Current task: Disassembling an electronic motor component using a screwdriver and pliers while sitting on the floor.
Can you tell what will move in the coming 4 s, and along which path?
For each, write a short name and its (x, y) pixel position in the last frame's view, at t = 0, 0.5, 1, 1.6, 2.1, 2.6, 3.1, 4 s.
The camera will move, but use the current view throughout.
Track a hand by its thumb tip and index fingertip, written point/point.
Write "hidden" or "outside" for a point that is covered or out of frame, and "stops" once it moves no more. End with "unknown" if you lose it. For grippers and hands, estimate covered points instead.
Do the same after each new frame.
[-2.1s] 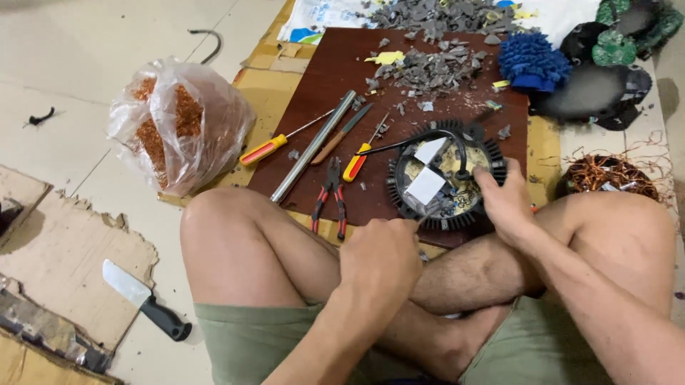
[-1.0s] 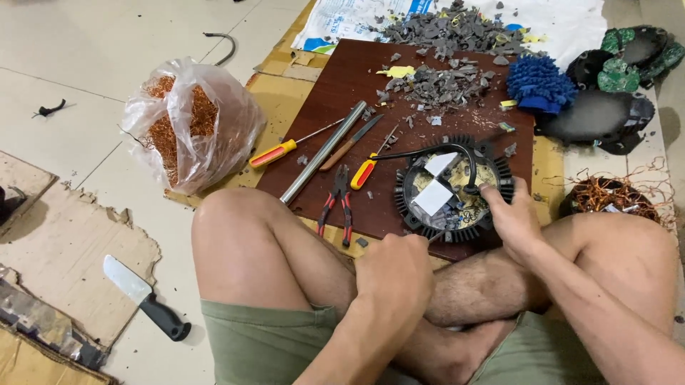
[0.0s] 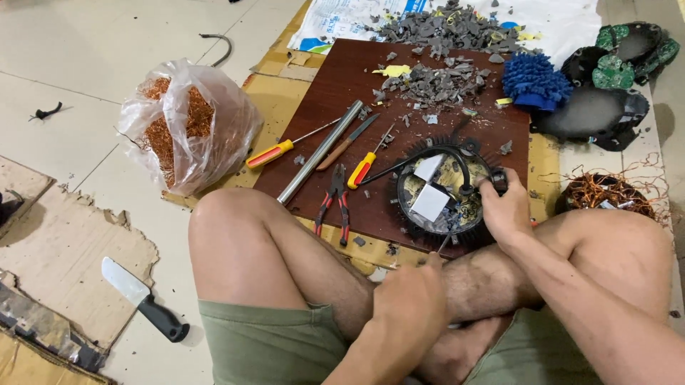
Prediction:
round black finned motor housing: (446, 192) (443, 191) (447, 187) (450, 187) (451, 185) (450, 184) (451, 185) (457, 172)
long blue-handled screwdriver: (439, 253) (421, 243) (438, 232) (444, 229) (432, 256) (430, 242) (437, 235) (432, 227)
left hand: (432, 297)/(425, 274) (405, 264)/(408, 260) (425, 247)/(430, 248) (435, 256)/(432, 258) (428, 268)/(423, 255) (417, 272)/(411, 267) (426, 252)/(418, 253) (416, 249)/(424, 231)
right hand: (482, 179)/(489, 175) (479, 178)/(496, 170) (481, 175)/(489, 170) (481, 176)/(491, 170) (486, 175)/(497, 173) (486, 175)/(495, 173) (486, 176)/(493, 176) (490, 171)/(511, 162)

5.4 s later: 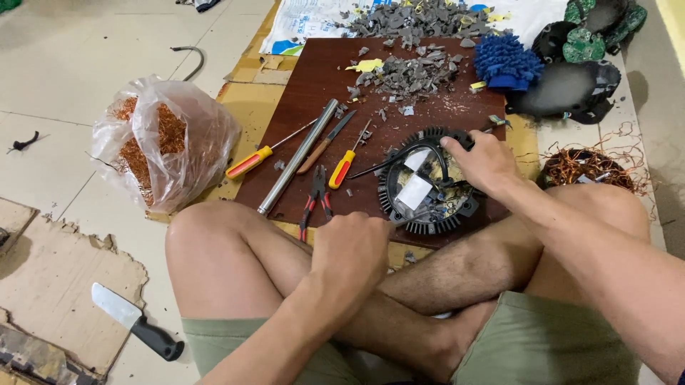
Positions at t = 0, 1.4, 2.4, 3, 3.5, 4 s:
long blue-handled screwdriver: (394, 227) (404, 267) hidden (379, 236) (382, 227) (384, 219)
left hand: (371, 242)/(381, 243) (404, 281)/(403, 265) (383, 226)/(372, 226) (363, 242)/(372, 247) (400, 244)/(402, 248) (376, 222)/(384, 219)
right hand: (446, 145)/(462, 155) (458, 145)/(472, 159) (447, 151)/(466, 165) (435, 149)/(451, 155) (444, 145)/(455, 144) (459, 140)/(475, 141)

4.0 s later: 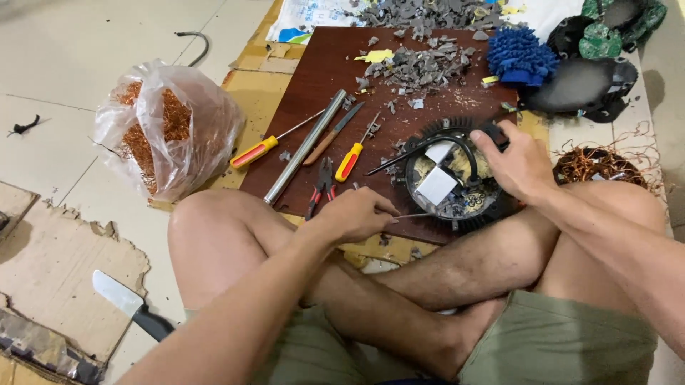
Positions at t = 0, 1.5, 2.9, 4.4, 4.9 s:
round black finned motor housing: (451, 176) (448, 178) (453, 171) (445, 158) (445, 158)
long blue-handled screwdriver: (395, 217) hidden (396, 227) (373, 213) (380, 218)
left hand: (387, 221)/(394, 217) (407, 233)/(405, 239) (384, 235)/(388, 239) (389, 215)/(385, 235) (401, 228)/(400, 227)
right hand: (474, 138)/(489, 139) (467, 141)/(481, 151) (486, 131)/(496, 138) (449, 204)/(445, 195) (407, 216)/(404, 218)

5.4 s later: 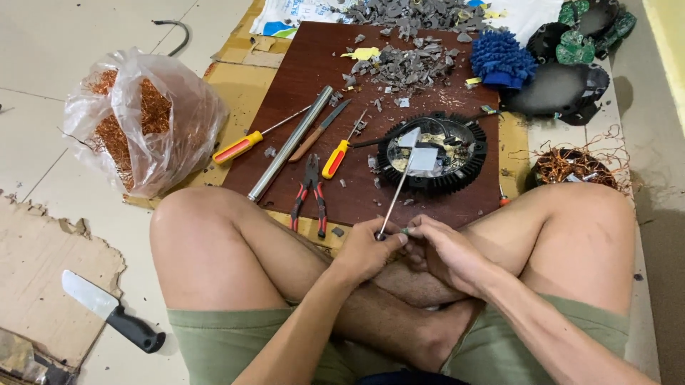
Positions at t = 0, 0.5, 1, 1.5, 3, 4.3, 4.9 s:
round black finned motor housing: (431, 153) (431, 153) (431, 153) (431, 153) (431, 153) (426, 171) (429, 177)
long blue-handled screwdriver: (387, 217) (378, 214) (368, 220) (370, 216) (369, 213) (403, 232) hidden
left hand: (407, 241)/(404, 236) (396, 240)/(393, 230) (385, 238)/(386, 236) (391, 234)/(389, 233) (381, 215)/(387, 224) (398, 239)/(408, 240) (418, 228)/(417, 236)
right hand: (408, 229)/(406, 232) (404, 230)/(403, 232) (410, 222)/(410, 225) (393, 228)/(401, 232) (574, 142)/(573, 137) (455, 173)/(471, 169) (465, 136)/(477, 149)

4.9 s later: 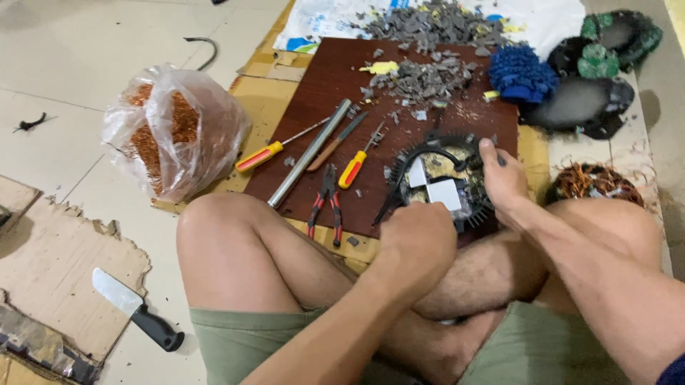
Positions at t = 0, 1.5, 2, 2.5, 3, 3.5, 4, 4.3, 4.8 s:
round black finned motor housing: (443, 182) (439, 175) (444, 178) (447, 188) (451, 193) (453, 197) stops
long blue-handled screwdriver: hidden (420, 242) (431, 235) (430, 247) (429, 253) (414, 244) (424, 235) (416, 235) (402, 235)
left hand: (432, 231)/(431, 239) (414, 249)/(427, 241) (417, 263)/(427, 250) (421, 284)/(419, 269) (421, 291)/(423, 270) (404, 284)/(402, 268) (424, 264)/(415, 262) (404, 239)/(404, 243) (393, 243)/(405, 243)
right hand: (481, 141)/(493, 154) (478, 173)/(474, 166) (469, 156)/(473, 154) (474, 150)/(505, 135) (485, 145)/(496, 145) (501, 157)/(500, 176) (498, 159)/(496, 182) (490, 163)/(501, 169) (492, 159)/(498, 169)

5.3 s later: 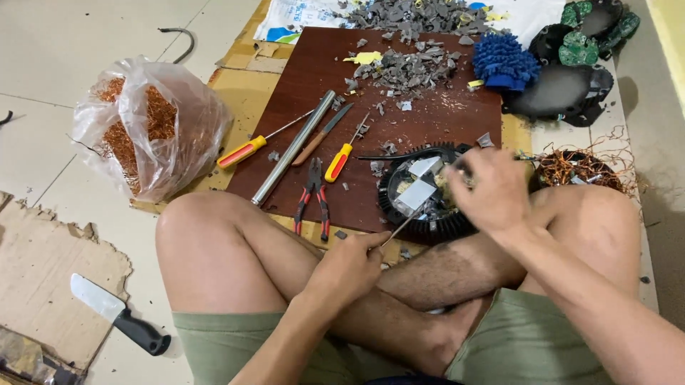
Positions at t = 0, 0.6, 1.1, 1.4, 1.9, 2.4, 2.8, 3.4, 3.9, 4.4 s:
round black finned motor housing: (430, 192) (430, 192) (430, 192) (434, 195) (436, 195) (434, 191) (427, 191) (424, 189) (434, 176) (437, 178)
long blue-handled screwdriver: (383, 244) (380, 253) (379, 251) (393, 236) (398, 235) (376, 236) (369, 227) (383, 222) (394, 217) (402, 212)
left hand: (374, 254)/(391, 240) (374, 275)/(383, 242) (372, 271)/(378, 249) (377, 260)/(379, 260) (391, 265)/(385, 259) (368, 258)/(371, 253) (365, 256)/(359, 258) (377, 222)/(367, 217) (401, 244)/(397, 235) (399, 222)/(397, 218)
right hand: (447, 169)/(460, 167) (434, 180)/(433, 174) (454, 148)/(477, 150) (459, 155)/(478, 152) (482, 163)/(491, 174) (477, 164)/(490, 162) (456, 159)/(477, 146) (445, 165)/(450, 146) (478, 163)/(480, 142) (474, 168)/(487, 153)

